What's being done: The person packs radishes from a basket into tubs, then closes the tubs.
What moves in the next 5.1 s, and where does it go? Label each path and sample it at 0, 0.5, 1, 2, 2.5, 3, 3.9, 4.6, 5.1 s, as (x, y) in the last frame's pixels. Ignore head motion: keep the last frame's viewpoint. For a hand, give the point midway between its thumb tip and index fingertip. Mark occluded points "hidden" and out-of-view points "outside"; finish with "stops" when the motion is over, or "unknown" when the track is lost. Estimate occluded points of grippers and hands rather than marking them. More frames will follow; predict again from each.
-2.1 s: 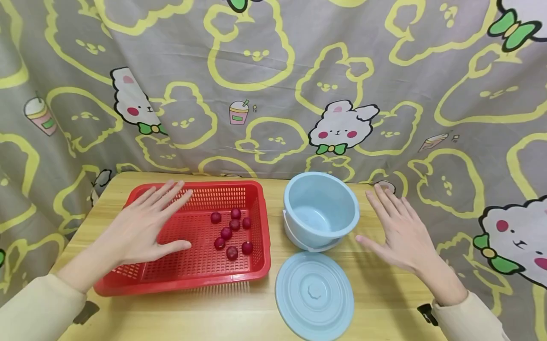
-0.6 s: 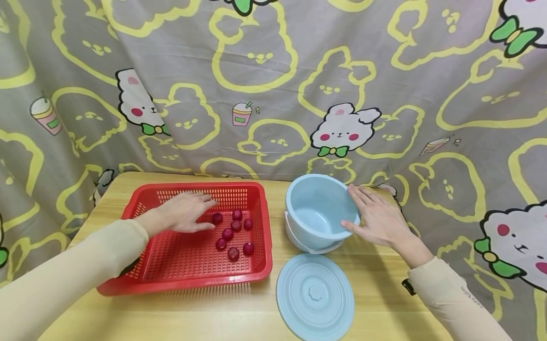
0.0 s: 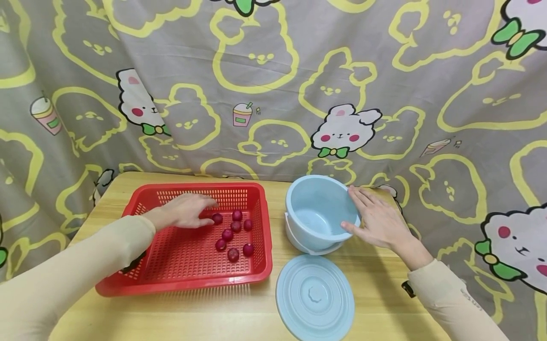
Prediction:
small red radish: (217, 219) (217, 219) (218, 219) (220, 202) (228, 190) (244, 186) (291, 195) (316, 200) (318, 200)
left hand: (214, 215) (215, 219) (217, 221) (219, 205) (228, 195) (244, 190) (292, 198) (318, 203) (321, 203)

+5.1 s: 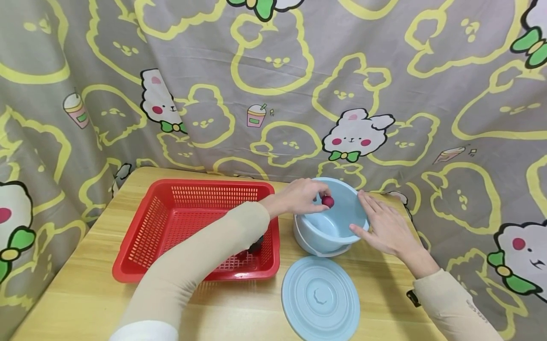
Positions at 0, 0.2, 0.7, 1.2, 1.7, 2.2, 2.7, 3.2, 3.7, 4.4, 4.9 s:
small red radish: (327, 202) (326, 203) (337, 234) stops
left hand: (331, 205) (329, 205) (325, 204) (317, 202) (293, 194) (274, 198) (257, 217) (233, 229) (227, 233) (225, 239) (227, 243)

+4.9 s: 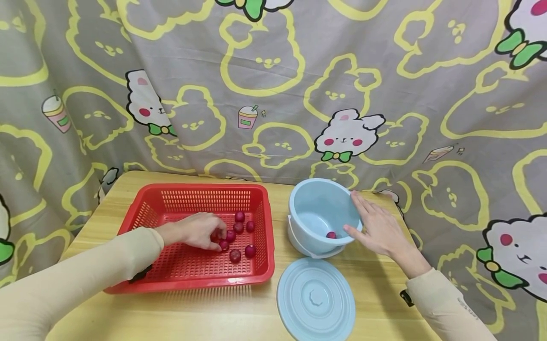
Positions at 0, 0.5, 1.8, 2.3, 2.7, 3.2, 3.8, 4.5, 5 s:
small red radish: (224, 245) (227, 247) (232, 215) (245, 203) (260, 200) (276, 201) (293, 203) (310, 201) (316, 204)
left hand: (219, 248) (224, 250) (230, 218) (245, 206) (259, 203) (275, 204) (293, 207) (311, 204) (317, 207)

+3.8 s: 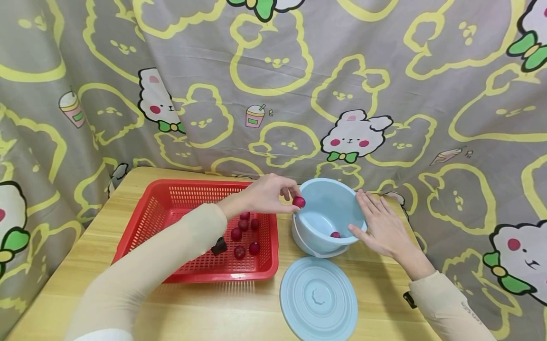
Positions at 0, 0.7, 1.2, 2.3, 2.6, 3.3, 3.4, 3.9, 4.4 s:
small red radish: (299, 202) (316, 200) (321, 203) hidden hidden hidden hidden hidden hidden
left hand: (299, 206) (316, 203) (322, 207) (311, 205) (302, 205) (269, 210) (264, 212) (247, 220) (238, 229)

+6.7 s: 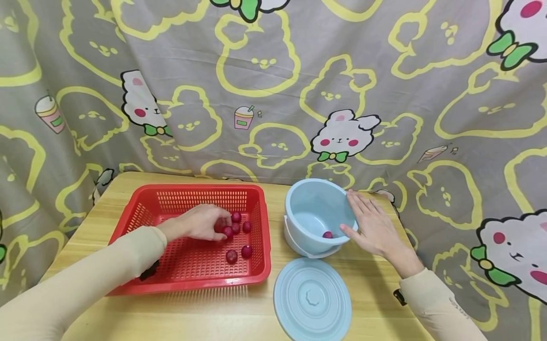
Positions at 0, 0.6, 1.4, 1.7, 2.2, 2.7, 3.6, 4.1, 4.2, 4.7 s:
small red radish: (228, 232) (232, 217) (255, 201) (267, 199) (288, 198) (310, 198) (315, 211) hidden hidden hidden
left hand: (225, 235) (231, 220) (254, 203) (266, 201) (287, 200) (309, 200) (316, 213) (313, 214) (311, 213) (300, 205)

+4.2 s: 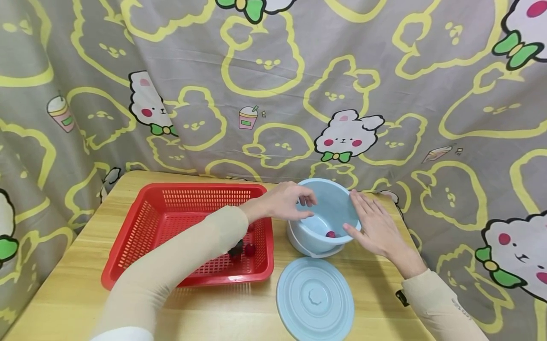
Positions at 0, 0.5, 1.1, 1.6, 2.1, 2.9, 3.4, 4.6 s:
left hand: (315, 212) (303, 204) (280, 205) (261, 210) (243, 221) (233, 231) (236, 230) (238, 229)

